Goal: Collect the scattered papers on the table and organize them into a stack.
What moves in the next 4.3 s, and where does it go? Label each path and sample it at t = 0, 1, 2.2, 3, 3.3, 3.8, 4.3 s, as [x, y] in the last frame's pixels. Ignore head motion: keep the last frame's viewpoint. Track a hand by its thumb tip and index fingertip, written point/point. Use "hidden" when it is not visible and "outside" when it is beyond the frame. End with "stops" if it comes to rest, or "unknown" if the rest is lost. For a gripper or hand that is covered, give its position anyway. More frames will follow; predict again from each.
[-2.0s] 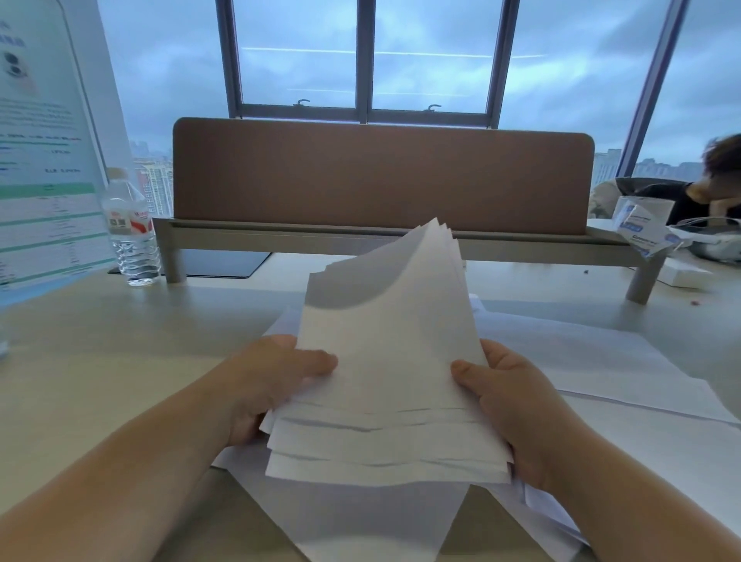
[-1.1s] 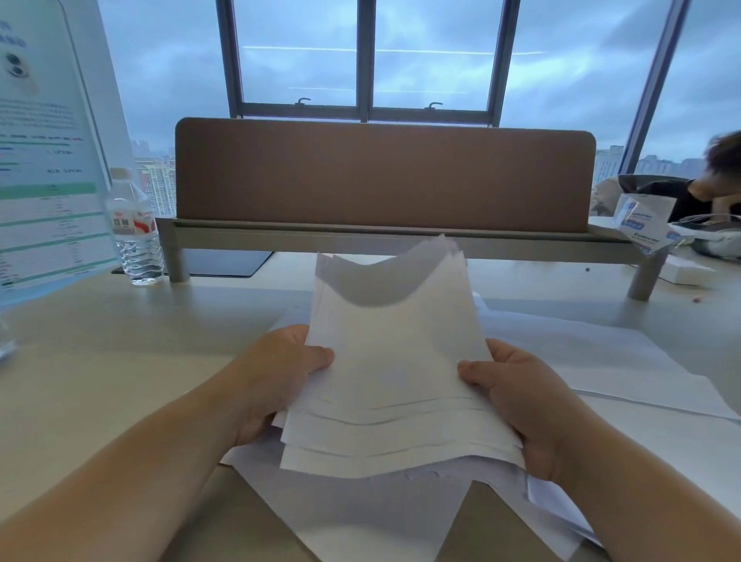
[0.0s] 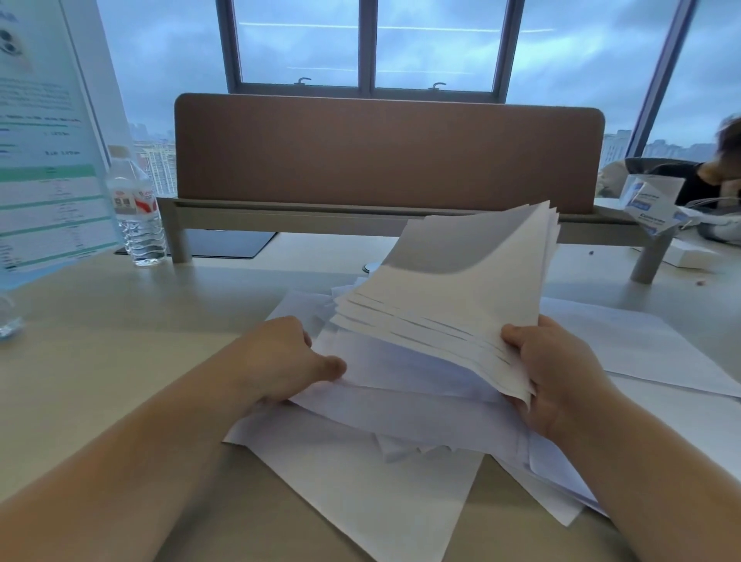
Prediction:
stack of white papers: [457, 290] [432, 297] [387, 286] [482, 281] [464, 288] [454, 293] [451, 294]
white paper sheet: hidden hidden hidden [377, 345] [376, 349] [370, 351] [372, 360]
left hand: [346, 362]/[314, 359] [347, 350]/[348, 360] [313, 309]/[320, 301] [325, 338]/[321, 338] [345, 377]/[311, 367] [359, 371]/[325, 341] [356, 354]/[310, 363]
right hand: [502, 335]/[492, 317] [489, 335]/[477, 318] [466, 320]/[457, 324] [507, 322]/[502, 313] [501, 327]/[496, 313] stops

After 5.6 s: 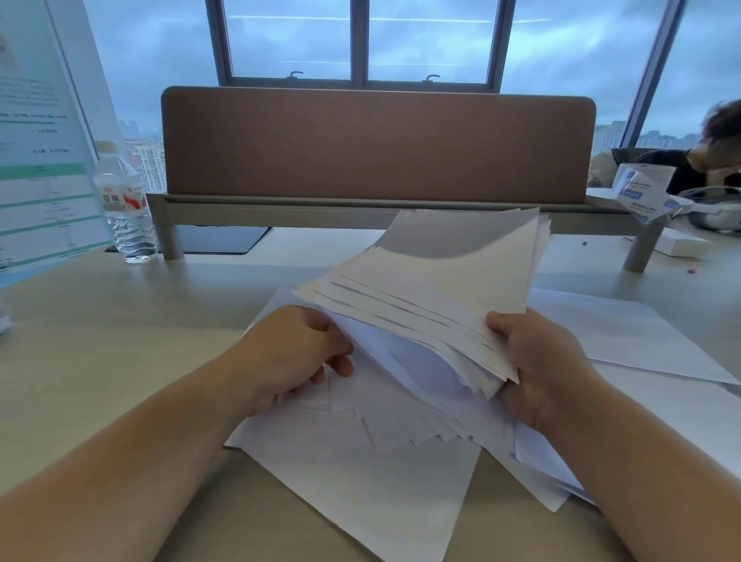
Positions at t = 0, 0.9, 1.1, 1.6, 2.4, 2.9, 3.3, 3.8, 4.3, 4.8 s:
stack of white papers: [442, 285] [442, 288] [437, 289] [384, 309] [302, 238] [406, 303] [451, 299] stops
white paper sheet: [382, 350] [357, 359] [349, 350] [287, 308] hidden hidden hidden hidden hidden hidden
fanned bunch of white sheets: [396, 411] [396, 411] [396, 411] [396, 411] [396, 411] [396, 411] [396, 411] [396, 411] [396, 411] [404, 378]
left hand: [344, 339]/[346, 360] [268, 298]/[279, 319] [306, 318]/[304, 339] [281, 312]/[293, 320] [255, 276]/[259, 269] [301, 273]/[337, 303] [306, 286]/[330, 331] [302, 278]/[325, 336] [293, 271]/[354, 296] [315, 285]/[350, 298]
right hand: [486, 319]/[481, 302] [490, 322]/[482, 304] [487, 323]/[479, 307] [463, 332]/[446, 316] [458, 310]/[439, 323] [477, 328]/[464, 310] [490, 331]/[484, 323] [492, 330]/[488, 317] stops

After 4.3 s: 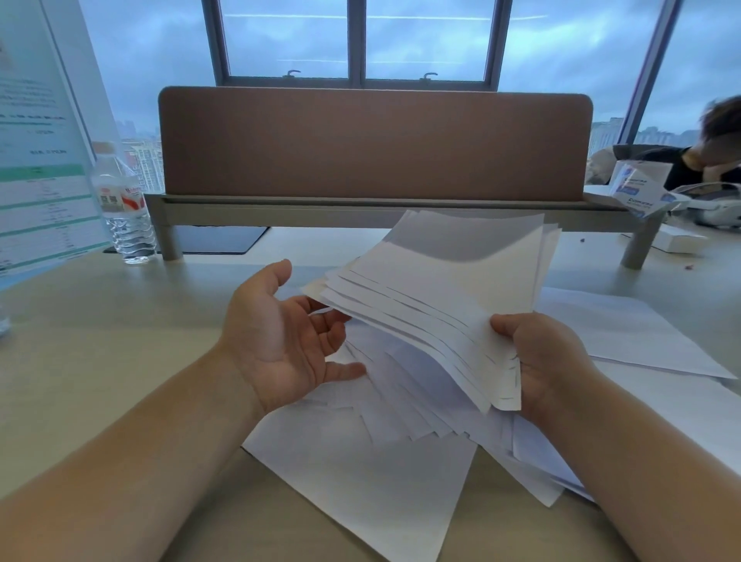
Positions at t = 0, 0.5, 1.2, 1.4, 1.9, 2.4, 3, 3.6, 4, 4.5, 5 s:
stack of white papers: [446, 294] [447, 294] [446, 294] [449, 292] [446, 293] [453, 296] [463, 291] [435, 300] [419, 303] [382, 338] [377, 379]
fanned bunch of white sheets: [394, 385] [402, 375] [398, 383] [398, 383] [398, 383] [407, 373] [347, 338] [305, 314] [291, 244] [279, 302] hidden
left hand: [291, 270]/[353, 294] [313, 283]/[349, 296] [319, 276]/[370, 316] [309, 275]/[343, 331] [317, 280]/[347, 331] [344, 297]/[388, 321] [292, 307]/[296, 311] [287, 331]/[288, 334] [255, 280]/[261, 276] [299, 300]/[315, 326] [313, 351]/[329, 341]
right hand: [490, 326]/[486, 314] [491, 325]/[486, 314] [491, 323]/[488, 313] [491, 322]/[488, 309] [492, 324]/[488, 311] [494, 321]/[491, 309] [499, 322]/[497, 313] [485, 317]/[480, 304] [477, 310]/[468, 299] [459, 324]/[440, 305] [438, 340]/[420, 338]

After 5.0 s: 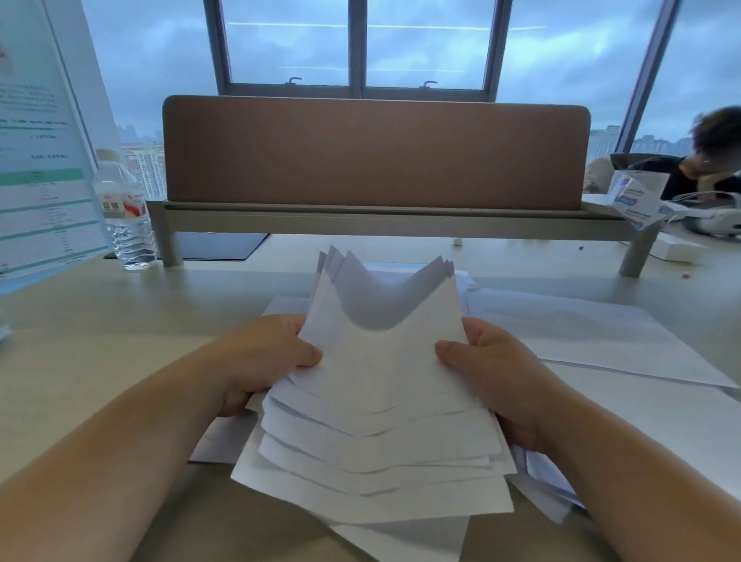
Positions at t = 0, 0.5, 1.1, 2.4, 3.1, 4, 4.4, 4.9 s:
stack of white papers: [380, 388] [362, 333] [367, 338] [378, 373] [365, 348] [377, 350] [378, 341] [384, 361]
white paper sheet: [591, 335] [591, 335] [571, 327] [388, 320] hidden hidden hidden hidden
white paper sheet: hidden [724, 418] [724, 418] [724, 418] [724, 418] [641, 361] [556, 297] [547, 260]
left hand: [316, 360]/[331, 350] [301, 329]/[316, 319] [302, 335]/[319, 325] [310, 324]/[318, 329] [298, 341]/[316, 336] [312, 335]/[332, 330] [315, 331]/[335, 324] [316, 339]/[338, 327]
right hand: [441, 350]/[423, 348] [497, 344]/[515, 338] [486, 356]/[470, 352] [502, 364]/[482, 358] [477, 350]/[460, 317] [553, 383]/[548, 371] [578, 309]/[571, 321] [613, 294]/[607, 292]

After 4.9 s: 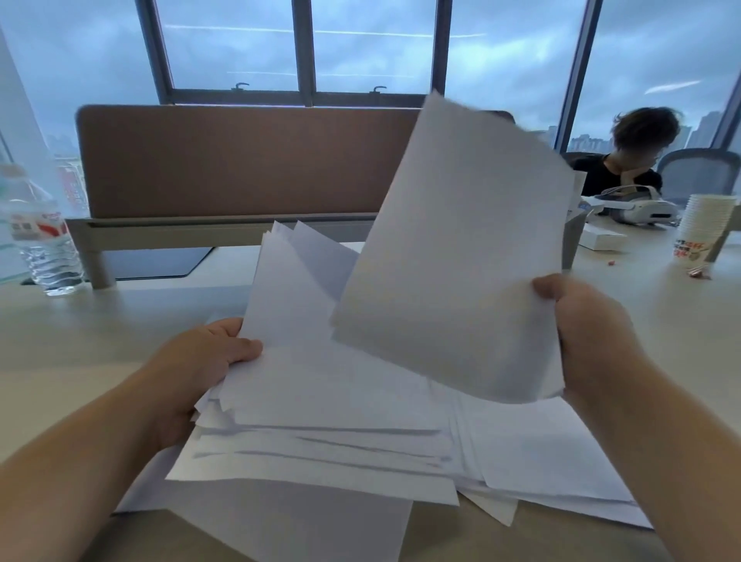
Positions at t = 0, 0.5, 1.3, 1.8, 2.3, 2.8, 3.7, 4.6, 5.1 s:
stack of white papers: [324, 371] [349, 402] [318, 350] [317, 350] [322, 354] [316, 331] [347, 417] [354, 412] [307, 333]
white paper sheet: [461, 261] [361, 368] hidden hidden hidden hidden hidden hidden hidden
white paper sheet: [538, 446] [538, 446] [544, 400] [558, 382] [553, 374] [485, 315] [421, 355] [358, 383] hidden
white paper sheet: hidden hidden hidden hidden hidden [534, 448] [534, 448] [534, 448] [556, 375]
left hand: [251, 355]/[274, 340] [274, 349]/[296, 371] [255, 348]/[272, 337] [255, 346]/[269, 332] [265, 348]/[280, 336] [253, 339]/[269, 329] [278, 363]/[299, 360] [287, 385]/[305, 378] [241, 338]/[257, 330]
right hand: [528, 288]/[522, 286] [444, 361]/[414, 334] [481, 375]/[520, 353] [442, 397]/[465, 352] [462, 384]/[460, 342] [503, 302]/[494, 316] [489, 340]/[473, 334] [428, 352]/[425, 308] [446, 407]/[475, 362]

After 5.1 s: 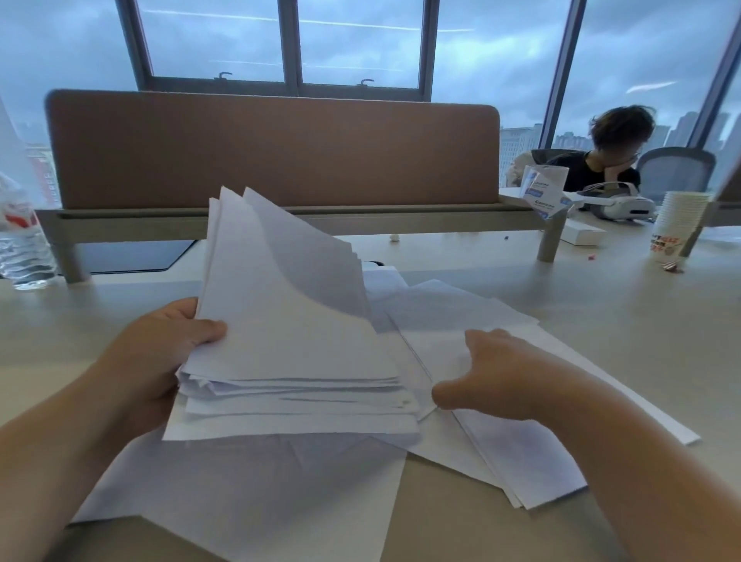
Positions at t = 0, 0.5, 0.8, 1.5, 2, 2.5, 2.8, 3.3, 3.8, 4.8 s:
stack of white papers: [289, 327] [304, 339] [306, 342] [311, 352] [327, 382] [321, 412] [343, 402] [323, 391] [300, 394] [306, 388]
white paper sheet: [533, 365] [545, 360] [539, 358] [537, 353] [384, 269] [387, 340] [347, 366] hidden hidden hidden
white paper sheet: hidden hidden hidden [428, 356] [428, 356] [428, 356] [428, 356] [428, 356] [455, 342] [450, 344]
left hand: [222, 332]/[238, 324] [237, 341]/[257, 331] [237, 343]/[258, 332] [242, 347]/[268, 336] [250, 358]/[274, 354] [254, 361]/[280, 353] [261, 350]/[277, 365] [244, 376]/[262, 366] [219, 385]/[239, 377] [232, 371]/[254, 364]
right hand: [428, 399]/[458, 355] [443, 393]/[450, 355] [449, 369]/[448, 353] [475, 353]/[473, 361] [459, 277]/[458, 296] [467, 329]/[448, 323] [444, 350]/[434, 322] [441, 349]/[446, 320] [455, 362]/[500, 344] [513, 295]/[499, 294]

